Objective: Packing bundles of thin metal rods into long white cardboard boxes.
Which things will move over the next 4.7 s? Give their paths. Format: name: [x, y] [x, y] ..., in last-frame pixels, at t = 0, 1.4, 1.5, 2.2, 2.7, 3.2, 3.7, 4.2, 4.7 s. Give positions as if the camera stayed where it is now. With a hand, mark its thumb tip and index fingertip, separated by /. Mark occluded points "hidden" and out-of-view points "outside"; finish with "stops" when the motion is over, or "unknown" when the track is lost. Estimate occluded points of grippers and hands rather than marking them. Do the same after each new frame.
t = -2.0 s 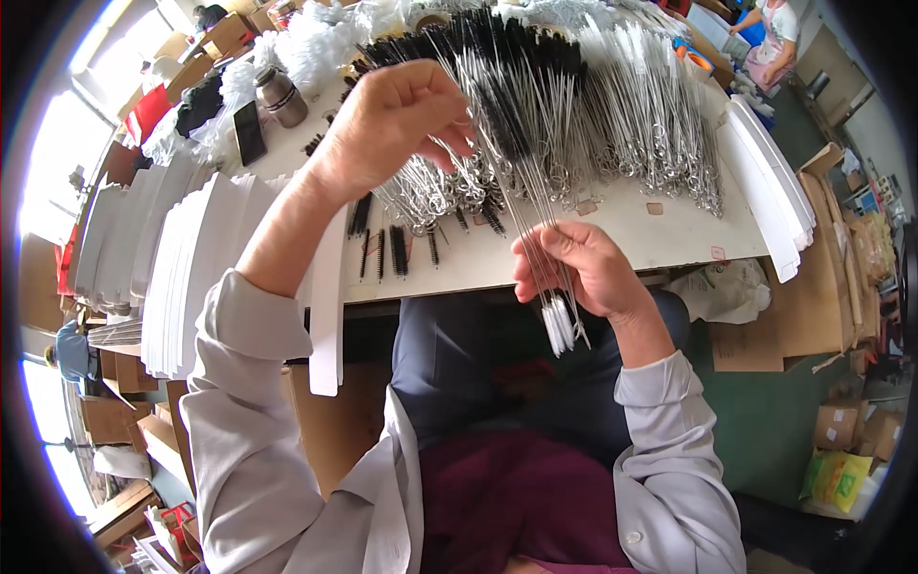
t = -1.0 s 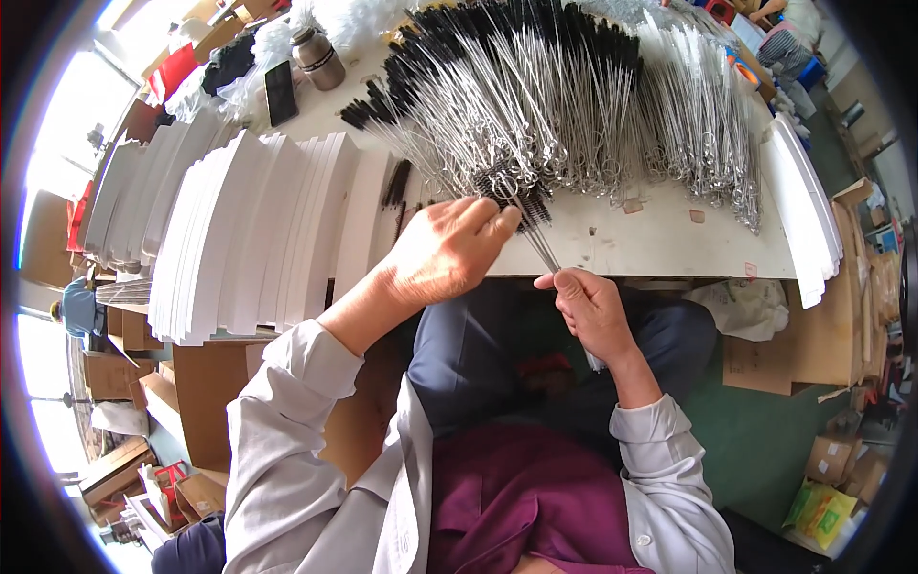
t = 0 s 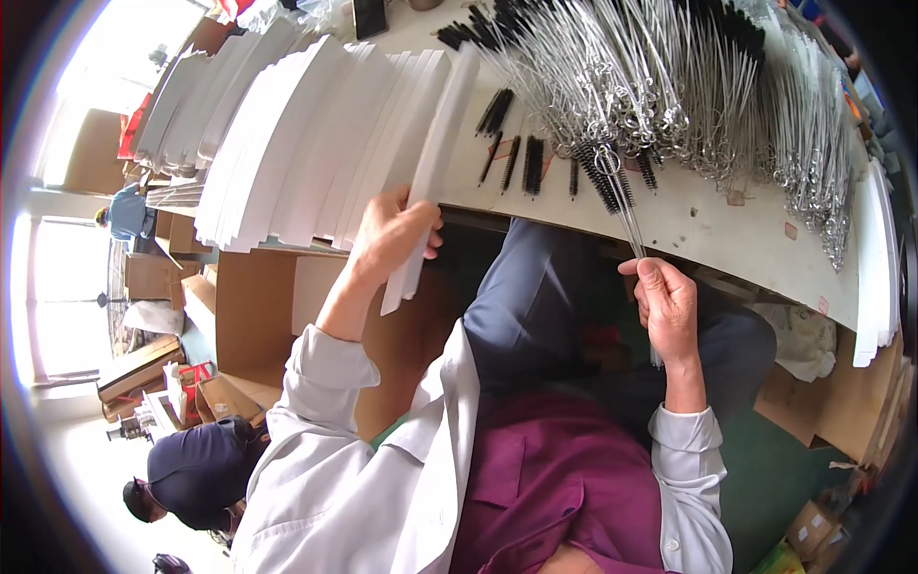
bundle of black and white wire brushes: [634, 241] [576, 279] [585, 283] [584, 307] [584, 323] [591, 309] [594, 310] [583, 310] hidden
long white cardboard box: [433, 172] [438, 145] [461, 163] [525, 260] [499, 329] [504, 326] [505, 327] [517, 330] [561, 308]
left hand: [431, 211]/[424, 206] [469, 142]/[485, 127] [498, 160]/[513, 146] [576, 372]/[585, 335] [546, 340]/[555, 299] [554, 332]/[546, 294] [551, 329]/[545, 294] [566, 339]/[560, 295] [569, 334]/[557, 281]
right hand: [643, 260]/[622, 272] [601, 309]/[597, 316] [597, 300]/[592, 304] [636, 294]/[622, 292] [592, 307]/[600, 291] [602, 273]/[615, 288] [599, 274]/[596, 295] [604, 279]/[585, 257] [572, 323]/[574, 294]

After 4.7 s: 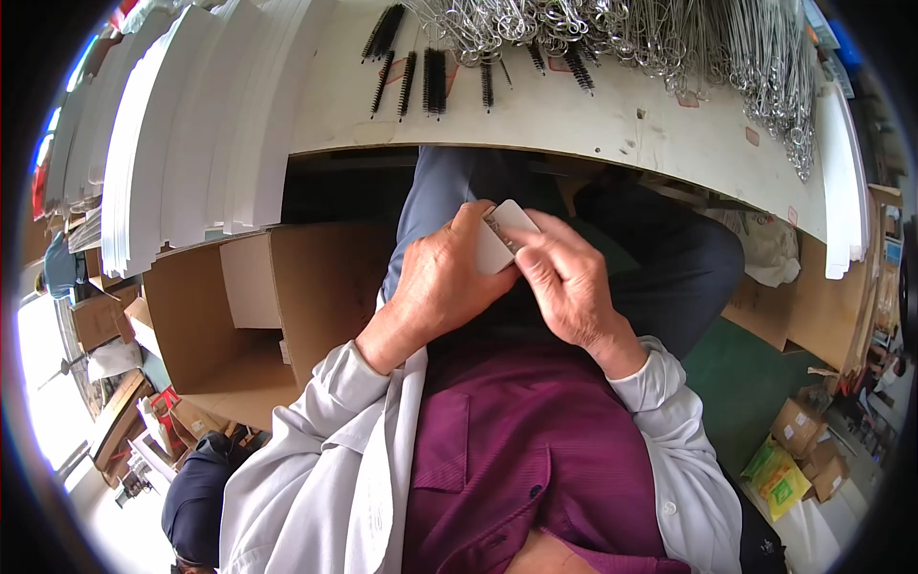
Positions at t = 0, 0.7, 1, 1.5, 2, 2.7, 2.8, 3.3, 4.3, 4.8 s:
long white cardboard box: [491, 250] [493, 250] [495, 251] [487, 252] [493, 252] [489, 253] [489, 250] [483, 248] [343, 147] [226, 74]
left hand: [510, 268]/[485, 210] [522, 272]/[495, 214] [513, 267]/[492, 226] [507, 259]/[478, 207] [500, 269]/[482, 217] [502, 269]/[480, 213] [503, 268]/[478, 211] [497, 266]/[476, 210] [336, 191]/[315, 173] [232, 89]/[212, 96]
right hand: [511, 258]/[508, 223] [529, 247]/[515, 223] [518, 243]/[512, 225] [501, 240]/[496, 232] [504, 230]/[506, 232] [504, 241]/[505, 228] [498, 249]/[499, 220] [487, 259]/[492, 211] [583, 124]/[580, 115] [583, 120]/[580, 116]

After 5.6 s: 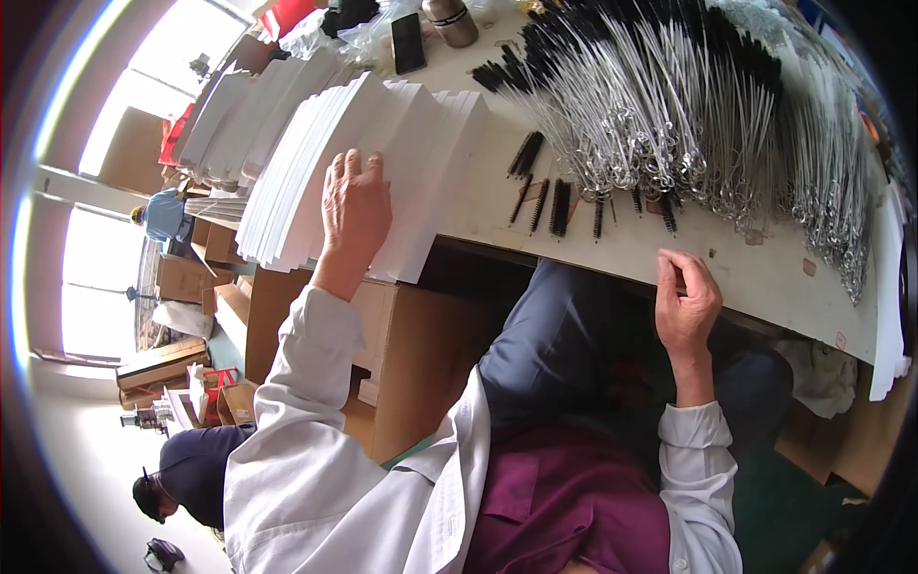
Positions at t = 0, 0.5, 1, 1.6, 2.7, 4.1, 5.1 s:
long white cardboard box: hidden hidden [884, 289] [885, 297] [615, 301] [541, 312] [573, 315]
left hand: [382, 179]/[377, 153] [540, 226]/[545, 207] [618, 279]/[635, 265] [617, 274]/[632, 262] [645, 350]/[685, 293] [587, 344]/[617, 298] [604, 340]/[626, 296]
right hand: [668, 258]/[668, 253] [780, 288]/[785, 282] [870, 370]/[892, 354] [867, 377]/[887, 363] [691, 366]/[701, 313] [640, 341]/[639, 332] [641, 352]/[654, 304]

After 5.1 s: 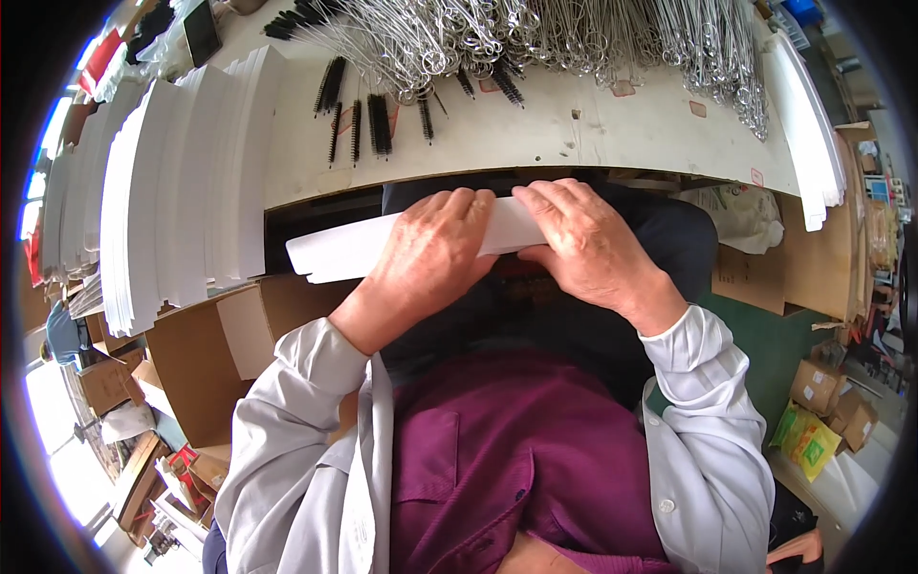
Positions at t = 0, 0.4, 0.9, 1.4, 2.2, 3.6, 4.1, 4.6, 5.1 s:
long white cardboard box: [438, 237] [467, 228] [479, 187] [493, 130] [508, 152] [517, 166] [437, 263] [445, 264] [461, 266]
left hand: [482, 250]/[487, 194] [488, 259]/[494, 196] [473, 222]/[474, 150] [484, 158]/[475, 110] [455, 188]/[467, 131] [381, 212]/[404, 166] [454, 286]/[444, 222] [477, 279]/[450, 225] [481, 291]/[458, 224]
right hand: [529, 247]/[522, 191] [516, 253]/[512, 192] [554, 204]/[545, 150] [584, 146]/[564, 105] [540, 177]/[532, 125] [602, 175]/[618, 119] [511, 235]/[481, 209] [514, 254]/[525, 219] [502, 257]/[502, 244]

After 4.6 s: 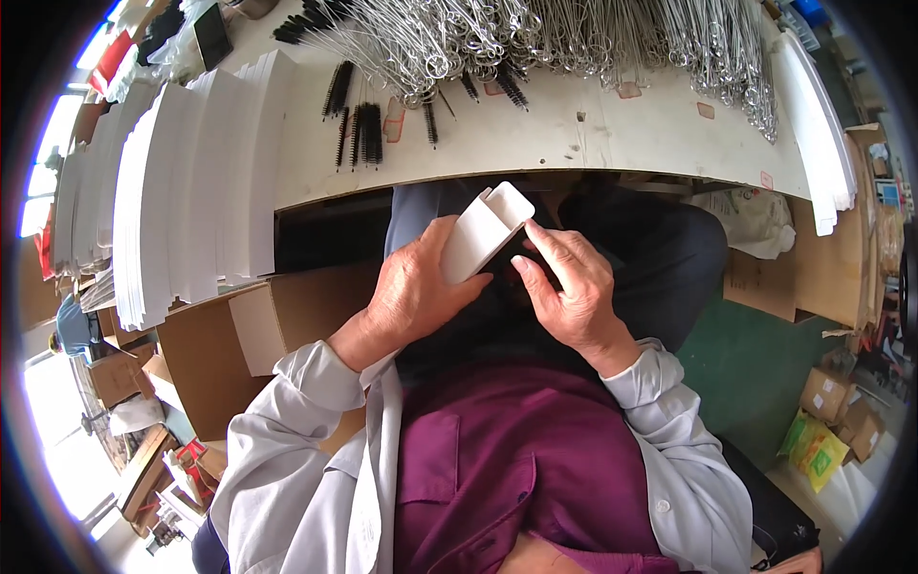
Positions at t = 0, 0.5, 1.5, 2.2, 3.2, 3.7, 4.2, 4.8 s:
long white cardboard box: [452, 265] [467, 268] [483, 271] [478, 277] [488, 281] [480, 275] [477, 269] [354, 226]
left hand: [483, 281]/[458, 228] [488, 293]/[466, 226] [501, 288]/[486, 252] [501, 288]/[471, 229] [501, 298]/[484, 256] [497, 293]/[476, 255] [498, 284]/[476, 245] [389, 251]/[351, 206]
right hand: [520, 257]/[530, 222] [509, 259]/[509, 247] [500, 269]/[500, 248] [491, 264]/[490, 260] [502, 256]/[505, 269] [482, 287]/[486, 245] [485, 274]/[482, 240] [526, 165]/[529, 144]

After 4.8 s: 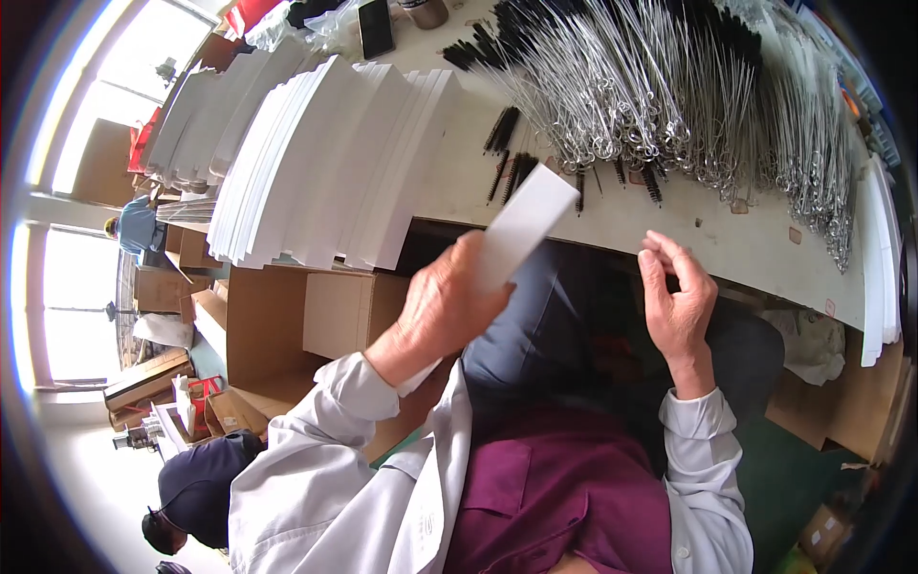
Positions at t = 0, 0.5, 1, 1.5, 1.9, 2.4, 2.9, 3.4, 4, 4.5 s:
long white cardboard box: [495, 258] [462, 209] [456, 192] stops
small bunch of black-tipped wire brushes: hidden hidden hidden hidden hidden [509, 89] [489, 53] outside [647, 50] [771, 141]
left hand: [507, 290]/[485, 238] [481, 207]/[445, 189] [478, 151]/[439, 148] [537, 150]/[514, 139] [535, 137]/[525, 125] [539, 133]/[537, 141] [483, 42]/[485, 51] outside [589, 112]/[586, 134] [675, 247]/[684, 241]
right hand: [646, 252]/[652, 234] [664, 232]/[664, 226] [663, 235]/[664, 229] [662, 239]/[662, 233] [665, 238]/[665, 231] [658, 237]/[658, 229] [552, 161]/[541, 134] [557, 146]/[548, 119] [707, 40]/[598, 33] [780, 126]/[746, 98]

